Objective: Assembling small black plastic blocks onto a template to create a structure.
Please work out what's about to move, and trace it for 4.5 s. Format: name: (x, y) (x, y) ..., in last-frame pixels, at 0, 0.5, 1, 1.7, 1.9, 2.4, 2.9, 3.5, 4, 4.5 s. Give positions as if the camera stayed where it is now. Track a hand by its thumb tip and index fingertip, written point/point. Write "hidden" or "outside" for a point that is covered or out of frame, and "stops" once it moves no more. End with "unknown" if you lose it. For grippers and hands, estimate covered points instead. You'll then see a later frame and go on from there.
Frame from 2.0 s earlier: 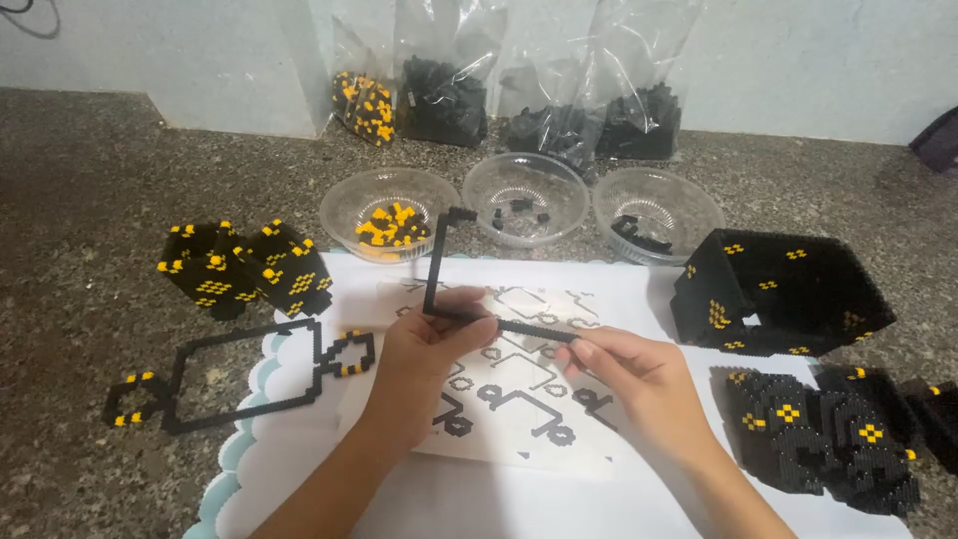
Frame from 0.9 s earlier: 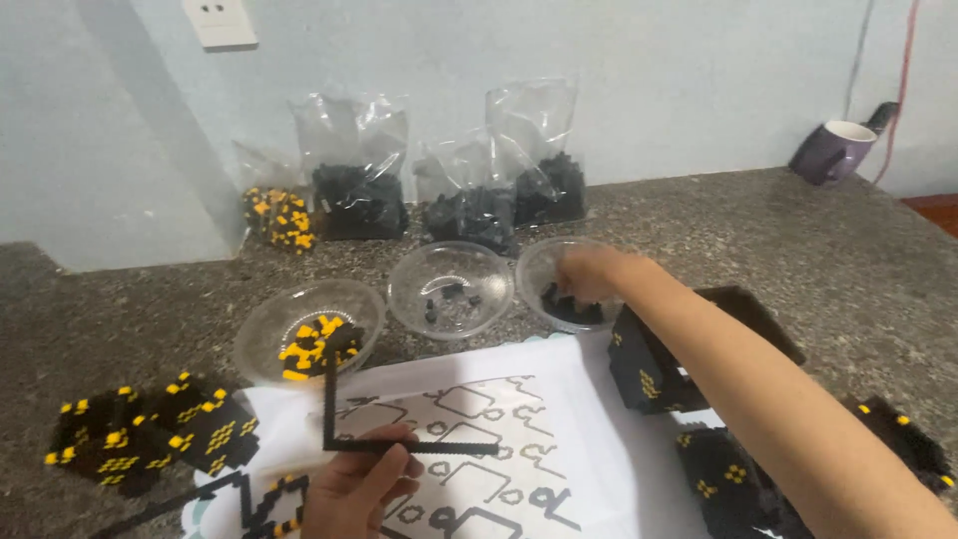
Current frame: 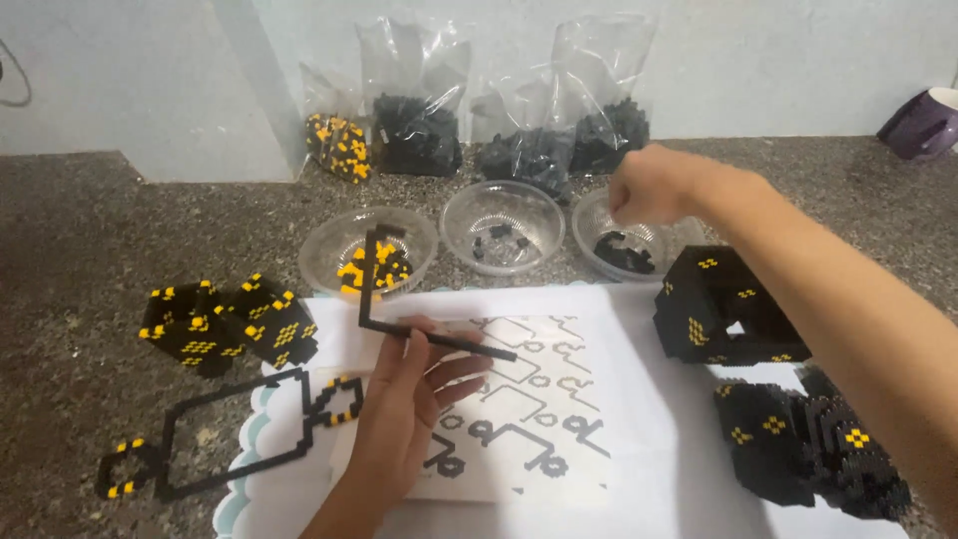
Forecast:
black L-shaped block frame: (407, 332) (440, 369) (430, 365) (424, 363) (424, 361) (427, 355) (428, 357) (428, 360) (429, 363) (433, 373)
small black block: hidden (572, 344) (570, 350) (538, 383) (535, 386) (535, 387) (535, 386) (535, 388) (538, 387) (547, 389)
left hand: (417, 336)/(433, 335) (497, 387)/(502, 364) (499, 384)/(512, 372) (508, 398)/(501, 387) (507, 397)/(507, 385) (502, 392)/(497, 374) (504, 395)/(500, 380) (502, 392)/(499, 379) (513, 400)/(502, 382) (519, 408)/(510, 395)
right hand: (635, 212)/(645, 205) (564, 362)/(561, 355) (581, 354)/(575, 334) (547, 395)/(534, 369) (549, 400)/(535, 370) (548, 399)/(534, 369) (547, 399)/(536, 369) (546, 401)/(535, 371) (538, 415)/(534, 373) (540, 413)/(536, 373)

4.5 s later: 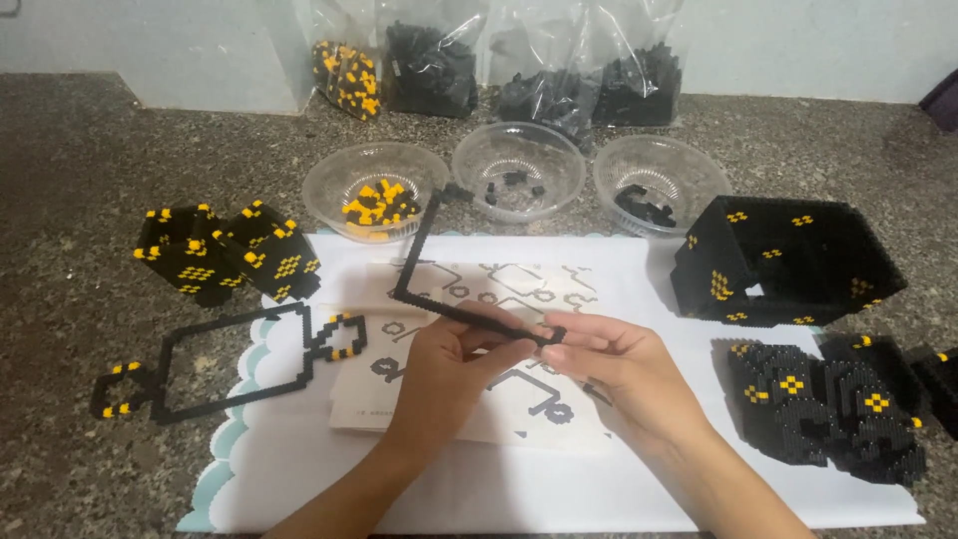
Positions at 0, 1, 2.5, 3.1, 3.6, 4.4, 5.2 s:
black L-shaped block frame: (440, 308) (446, 377) (411, 318) stops
small white plastic hammer: hidden (380, 242) (514, 373) (510, 367) (512, 368) (513, 372) (517, 349)
small black block: (557, 334) (546, 364) hidden hidden hidden hidden (535, 374)
left hand: (530, 346)/(521, 334) (366, 254)/(392, 238) (505, 373)/(480, 388) (511, 368)/(503, 381) (502, 370)/(486, 384) (506, 376)/(513, 385) (509, 359)/(519, 352)
right hand: (549, 357)/(546, 318) (540, 386)/(533, 356) (563, 379)/(572, 395) (570, 384)/(570, 396) (570, 382)/(571, 396) (570, 384)/(570, 396) (550, 397)/(564, 374)

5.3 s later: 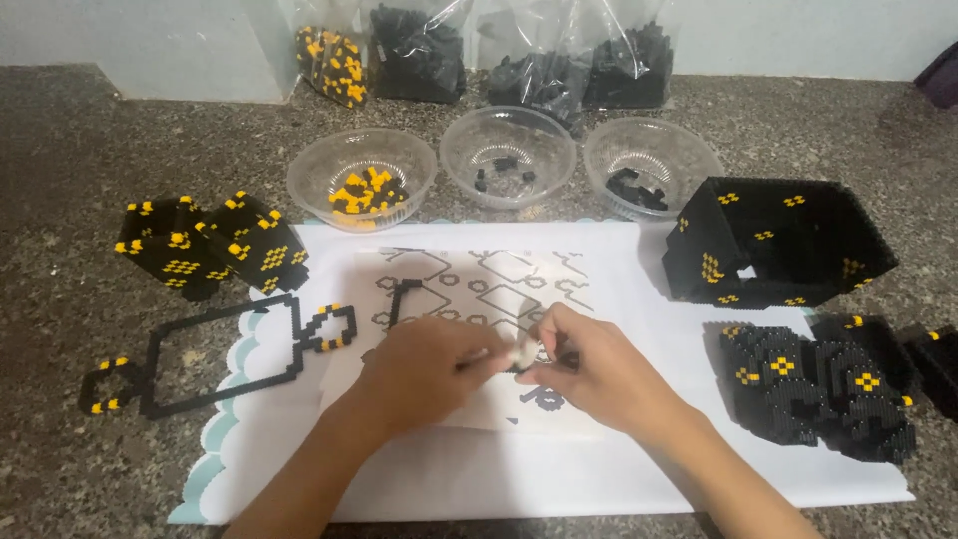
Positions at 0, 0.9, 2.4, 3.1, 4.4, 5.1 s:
black L-shaped block frame: (397, 307) (396, 307) (481, 363) (498, 360) (463, 362) (501, 350)
small white plastic hammer: (507, 353) (506, 364) (409, 291) (481, 347) (476, 313) (511, 320)
left hand: (499, 357)/(509, 355) (494, 360)/(503, 363) (418, 288)/(419, 284) (475, 349)/(485, 348) (469, 315)/(476, 316) (503, 325)/(505, 315)
right hand: (534, 380)/(550, 361) (534, 380)/(557, 360) (571, 350)/(563, 346) (559, 354)/(566, 351) (561, 355)/(563, 353) (558, 359)/(542, 318)

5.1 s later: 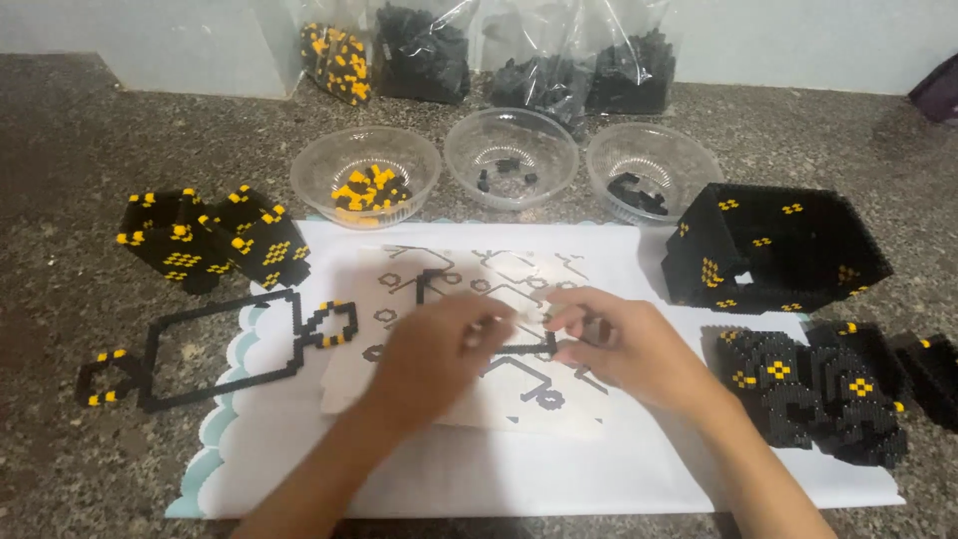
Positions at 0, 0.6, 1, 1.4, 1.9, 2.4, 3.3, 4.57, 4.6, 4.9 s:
black L-shaped block frame: (501, 349) (416, 313) (416, 313) (417, 313) (472, 357) (414, 313) (413, 315) (411, 333) (411, 333) (486, 357)
small white plastic hammer: (512, 319) (513, 342) (515, 348) (517, 336) (472, 289) (517, 329) (518, 351) (530, 364) (531, 362) (470, 323)
left hand: (504, 323)/(506, 314) (504, 348)/(507, 342) (504, 352)/(504, 355) (508, 342)/(509, 342) (473, 296)/(472, 282) (511, 337)/(511, 328) (500, 357)/(508, 357) (523, 369)/(511, 368) (527, 372)/(510, 374) (481, 313)/(478, 319)
right hand: (557, 358)/(542, 317) (563, 355)/(545, 337) (564, 348)/(547, 326) (565, 347)/(548, 324) (550, 359)/(537, 336) (576, 359)/(570, 367) (595, 355)/(579, 375) (587, 355)/(581, 374) (582, 354)/(582, 373) (566, 357)/(560, 366)

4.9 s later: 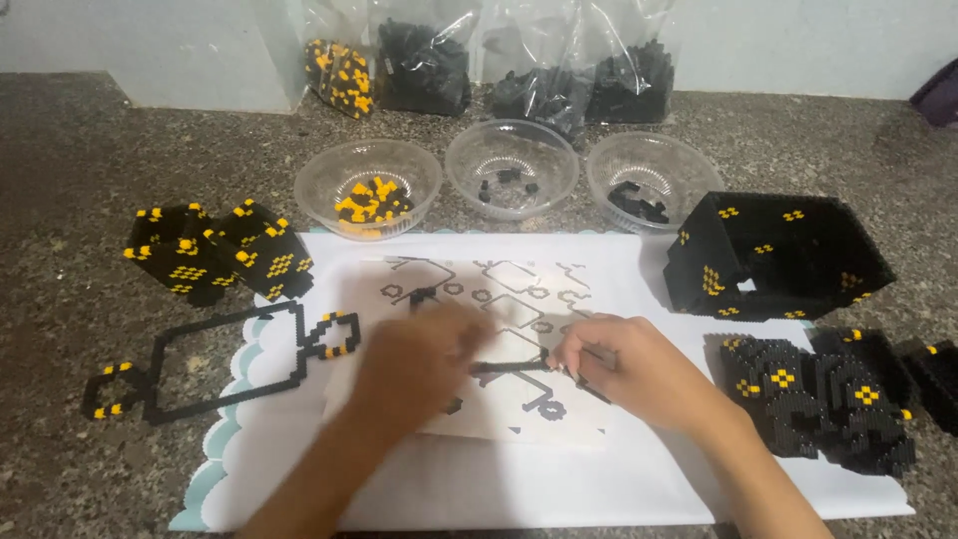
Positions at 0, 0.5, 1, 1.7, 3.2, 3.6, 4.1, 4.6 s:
black L-shaped block frame: (486, 367) (455, 348) (459, 337) (473, 321) (459, 305) (466, 306) (472, 301) (483, 294)
small white plastic hammer: (470, 333) (375, 273) hidden hidden hidden hidden hidden hidden
small black block: hidden hidden hidden hidden (574, 299) (584, 292) (590, 287) (603, 274)
left hand: (480, 323)/(478, 329) (367, 294)/(365, 273) (402, 242)/(434, 256) (421, 276)/(430, 259) (406, 266)/(417, 252) (416, 267)/(424, 253) (423, 259)/(434, 258) (458, 295)/(455, 258)
right hand: (566, 367)/(560, 376) (549, 368)/(539, 344) (573, 329)/(568, 300) (589, 307)/(592, 291) (585, 305)/(583, 276) (591, 307)/(583, 288) (596, 299)/(583, 288) (610, 283)/(597, 277)

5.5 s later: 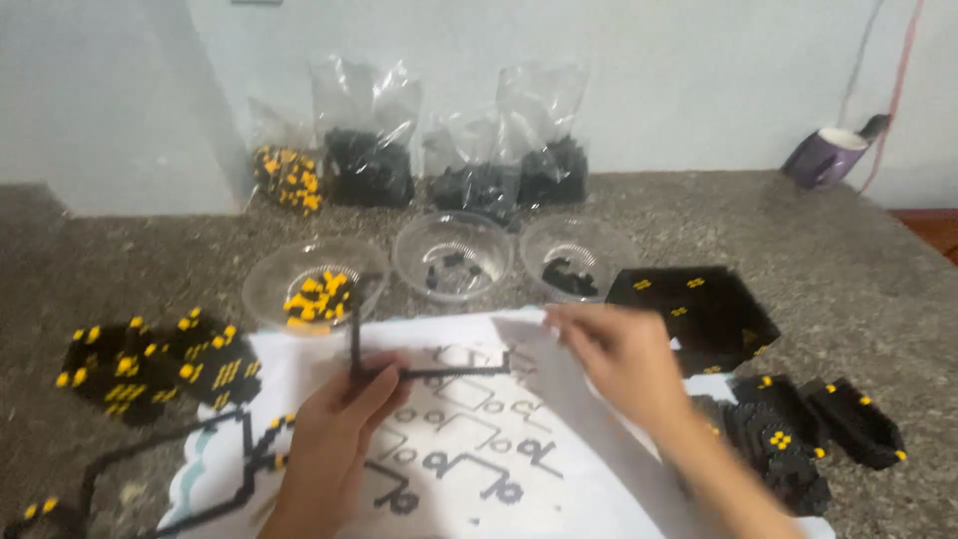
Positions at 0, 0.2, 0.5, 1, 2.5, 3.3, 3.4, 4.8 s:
black L-shaped block frame: (409, 373) (416, 380) (414, 382) (408, 380) (364, 367) (405, 387) (405, 385) (413, 366)
small black block: (506, 359) (516, 370) (511, 371) (508, 368) (469, 364) (495, 414) (495, 411) (469, 425)
small black block: hidden hidden hidden hidden (524, 382) (500, 398) (500, 395) (487, 412)
left hand: (391, 376)/(393, 360) (401, 383)/(403, 364) (398, 381)/(398, 370) (398, 380)/(396, 364) (351, 362)/(338, 347) (400, 382)/(389, 346) (401, 385)/(389, 343) (458, 426)/(461, 397)
right hand: (562, 329)/(547, 312) (554, 232)/(543, 234) (582, 259)/(581, 264) (556, 267)/(551, 272) (524, 392)/(512, 386) (509, 401)/(495, 385) (507, 403)/(493, 384) (498, 416)/(487, 394)

